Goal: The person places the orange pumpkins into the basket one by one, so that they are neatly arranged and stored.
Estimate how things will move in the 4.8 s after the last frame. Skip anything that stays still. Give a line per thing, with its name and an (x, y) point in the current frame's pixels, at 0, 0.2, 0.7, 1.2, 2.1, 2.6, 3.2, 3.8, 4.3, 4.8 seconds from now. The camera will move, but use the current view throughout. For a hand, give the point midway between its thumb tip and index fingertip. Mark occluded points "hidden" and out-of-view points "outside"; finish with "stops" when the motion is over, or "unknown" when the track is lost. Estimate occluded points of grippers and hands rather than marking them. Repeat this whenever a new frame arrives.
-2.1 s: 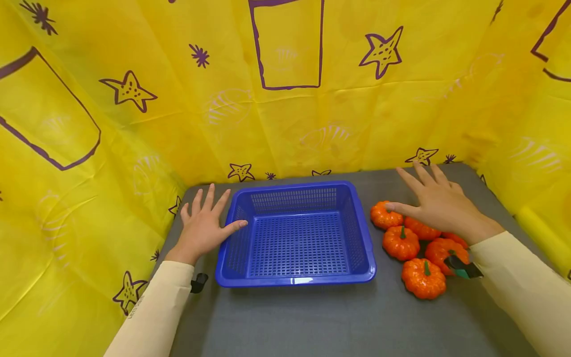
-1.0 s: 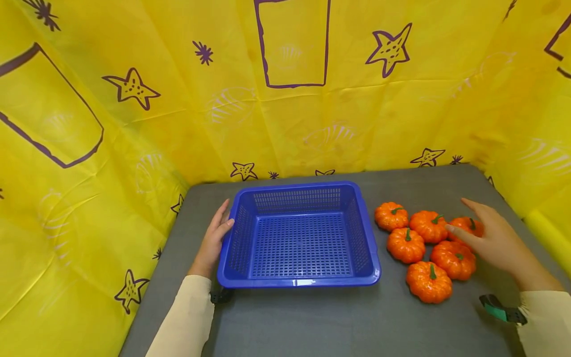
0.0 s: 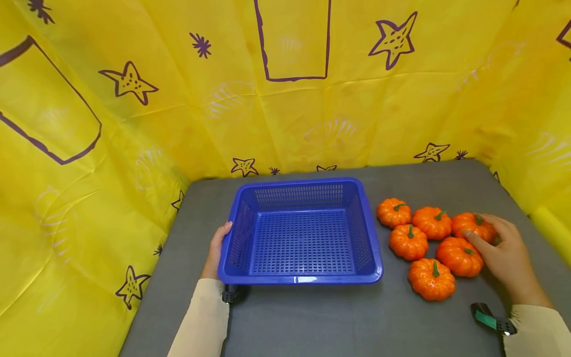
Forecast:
small orange pumpkin: (473, 228) (473, 227) (473, 228) (477, 221) (428, 210) (397, 196) (361, 189) (332, 192) (314, 192) (296, 193)
right hand: (475, 224) (478, 224) (478, 224) (486, 216) (436, 204) (405, 193) (369, 187) (336, 189) (315, 189) (294, 189)

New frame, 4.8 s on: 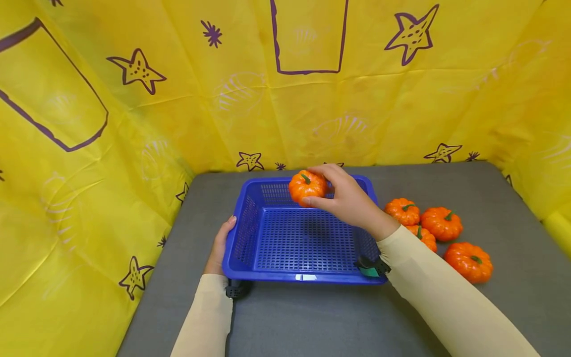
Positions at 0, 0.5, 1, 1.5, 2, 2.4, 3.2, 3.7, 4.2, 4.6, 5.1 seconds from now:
small orange pumpkin: (308, 188) (291, 185) (274, 185) (266, 189) (266, 200) (267, 209) (269, 213) stops
right hand: (303, 185) (285, 182) (268, 181) (259, 184) (261, 198) (261, 207) (264, 208) (266, 206) (269, 195) (272, 191) (289, 174)

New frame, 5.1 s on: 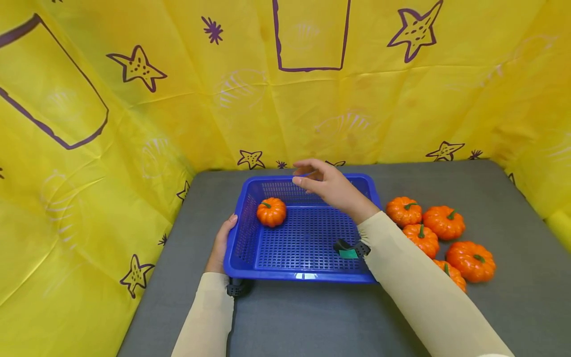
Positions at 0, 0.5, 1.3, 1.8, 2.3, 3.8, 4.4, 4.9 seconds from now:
right hand: (290, 173) (309, 167) (339, 168) (368, 174) (389, 182) (464, 208) (467, 226) (467, 239)

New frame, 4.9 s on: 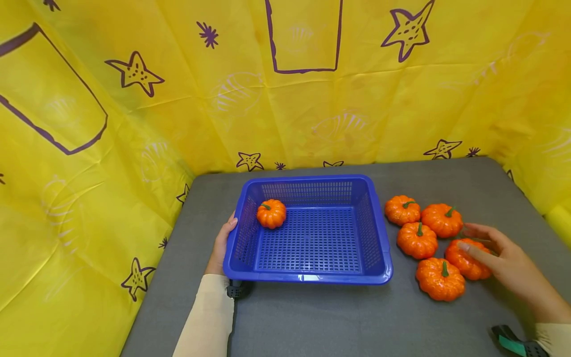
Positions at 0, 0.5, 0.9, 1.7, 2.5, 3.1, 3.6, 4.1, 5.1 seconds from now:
small orange pumpkin: (469, 259) (472, 260) (470, 261) (473, 256) (471, 251) (463, 244) (447, 236) (425, 228) (389, 220)
right hand: (465, 237) (465, 245) (465, 247) (472, 241) (477, 236) (471, 231) (462, 227) (446, 221) (417, 212)

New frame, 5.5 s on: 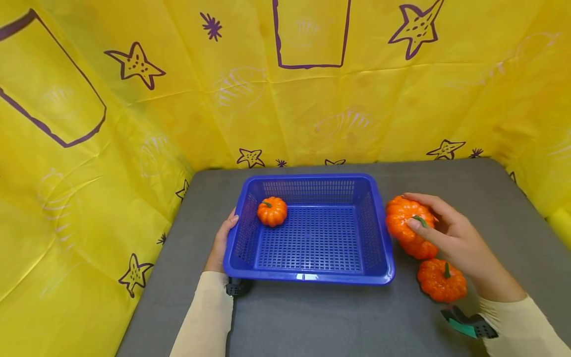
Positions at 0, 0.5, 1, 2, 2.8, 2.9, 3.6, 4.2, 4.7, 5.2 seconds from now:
small orange pumpkin: (410, 222) (392, 218) (377, 216) (355, 219) (334, 221) (332, 221) (317, 223) (300, 227) (291, 230) (277, 220)
right hand: (407, 210) (388, 208) (372, 206) (350, 209) (327, 212) (325, 212) (307, 214) (289, 220) (280, 223) (267, 213)

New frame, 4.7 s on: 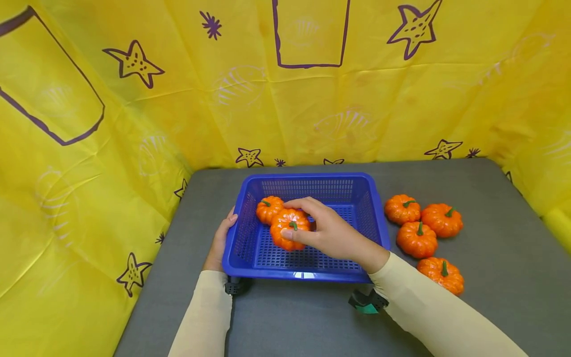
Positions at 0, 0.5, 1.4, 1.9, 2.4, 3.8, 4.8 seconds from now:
small orange pumpkin: (290, 229) (277, 219) (266, 208) (266, 207) (263, 228) (264, 252) (264, 250)
right hand: (280, 222) (266, 212) (256, 200) (255, 200) (252, 224) (255, 242) (261, 210)

